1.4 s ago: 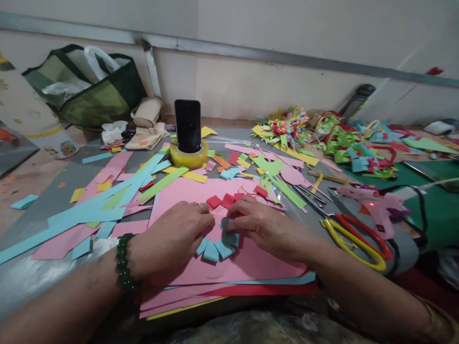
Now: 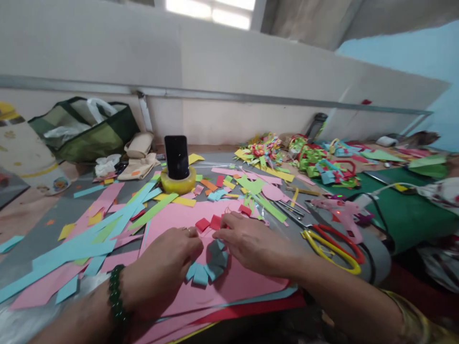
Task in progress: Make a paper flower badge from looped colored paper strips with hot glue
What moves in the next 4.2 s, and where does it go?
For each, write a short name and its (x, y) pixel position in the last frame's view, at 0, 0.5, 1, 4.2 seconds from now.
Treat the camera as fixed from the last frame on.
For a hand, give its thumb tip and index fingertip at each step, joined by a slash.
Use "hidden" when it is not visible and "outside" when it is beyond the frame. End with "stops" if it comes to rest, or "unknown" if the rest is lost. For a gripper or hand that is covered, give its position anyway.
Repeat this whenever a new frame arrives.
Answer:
pink hot glue gun: (341, 211) (341, 211) (341, 211) (226, 192)
paper flower with blue looped petals: (205, 262) (211, 266) (213, 272) (216, 281)
left hand: (198, 251)/(193, 265) (202, 251)/(197, 264) (200, 254)/(200, 264) (250, 212)/(263, 218)
right hand: (224, 242)/(213, 241) outside (354, 233)/(350, 231) unknown

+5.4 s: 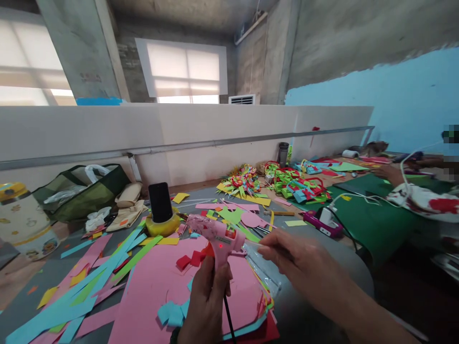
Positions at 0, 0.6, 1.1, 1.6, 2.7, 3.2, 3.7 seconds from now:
pink hot glue gun: (218, 235) (219, 232) (251, 228) (289, 224) (301, 238) (270, 231) (216, 238)
paper flower with blue looped petals: (176, 308) (176, 308) (176, 308) (179, 297) (179, 295) (174, 293) (180, 311)
long translucent glue stick: (252, 246) (260, 248) hidden hidden hidden (315, 239) hidden
stack of pink paper sheets: (172, 287) (172, 287) (172, 287) (172, 287) (172, 287) (172, 287) (208, 314)
left hand: (224, 259)/(228, 273) (223, 257)/(231, 270) (265, 343)/(253, 282) (176, 289)/(173, 286) (176, 282)/(177, 282) (180, 278)/(172, 285) (173, 305)/(174, 316)
right hand: (261, 244)/(265, 256) (270, 303)/(268, 312) unknown

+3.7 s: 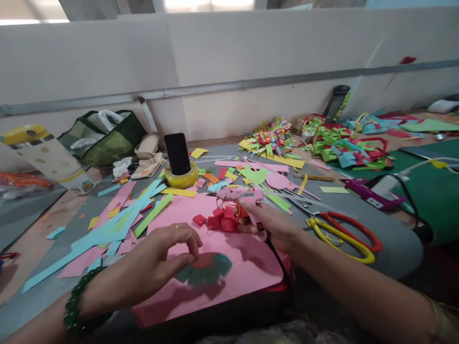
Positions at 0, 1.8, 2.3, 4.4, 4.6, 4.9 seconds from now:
pink hot glue gun: (242, 197) (270, 203) (263, 195) (397, 187) (392, 172) (362, 188)
paper flower with blue looped petals: (204, 265) (149, 235) (167, 216) (194, 246) stops
stack of pink paper sheets: (231, 266) (215, 251) (211, 249) (222, 252) stops
left hand: (196, 254)/(196, 262) (149, 222)/(147, 224) (166, 205)/(155, 210) (186, 235)/(195, 243) (189, 238)/(195, 242) (193, 236)/(194, 244)
right hand: (237, 199)/(241, 217) (272, 206)/(280, 233) (260, 197)/(264, 217) (359, 192)/(360, 197) (360, 176)/(366, 186) (337, 190)/(349, 201)

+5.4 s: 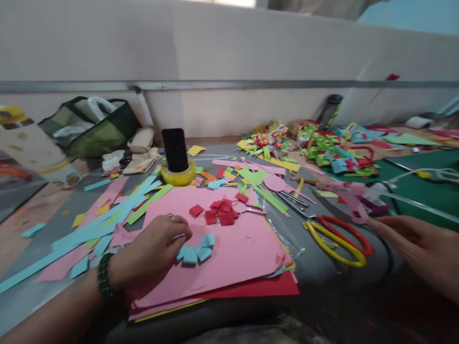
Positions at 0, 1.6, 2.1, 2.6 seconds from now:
pink hot glue gun: (351, 196) hidden (224, 223) (210, 225)
long translucent glue stick: (422, 207) hidden (256, 213) (241, 206)

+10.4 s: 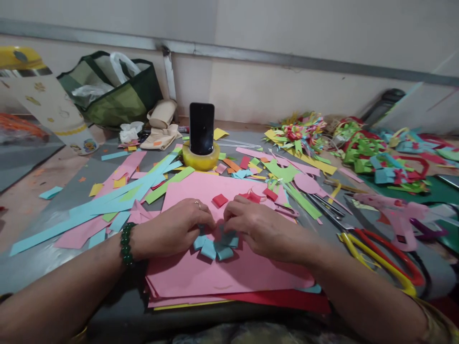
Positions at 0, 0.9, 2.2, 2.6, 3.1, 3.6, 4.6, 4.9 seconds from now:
paper flower with blue looped petals: (215, 240) (214, 236) (212, 238) (219, 216) (234, 201) (236, 227) (238, 230) (230, 205)
left hand: (200, 227)/(217, 238) (195, 218)/(214, 228) (210, 214)/(215, 210) (216, 203)/(200, 215) (224, 199)/(218, 206) (232, 220)/(218, 230) (233, 223)/(218, 234) (223, 202)/(213, 211)
right hand: (238, 229)/(224, 238) (234, 230)/(224, 239) (235, 223)/(229, 214) (240, 192)/(239, 185) (243, 201)/(236, 174) (233, 217)/(225, 186) (235, 214)/(226, 191) (270, 161)/(257, 166)

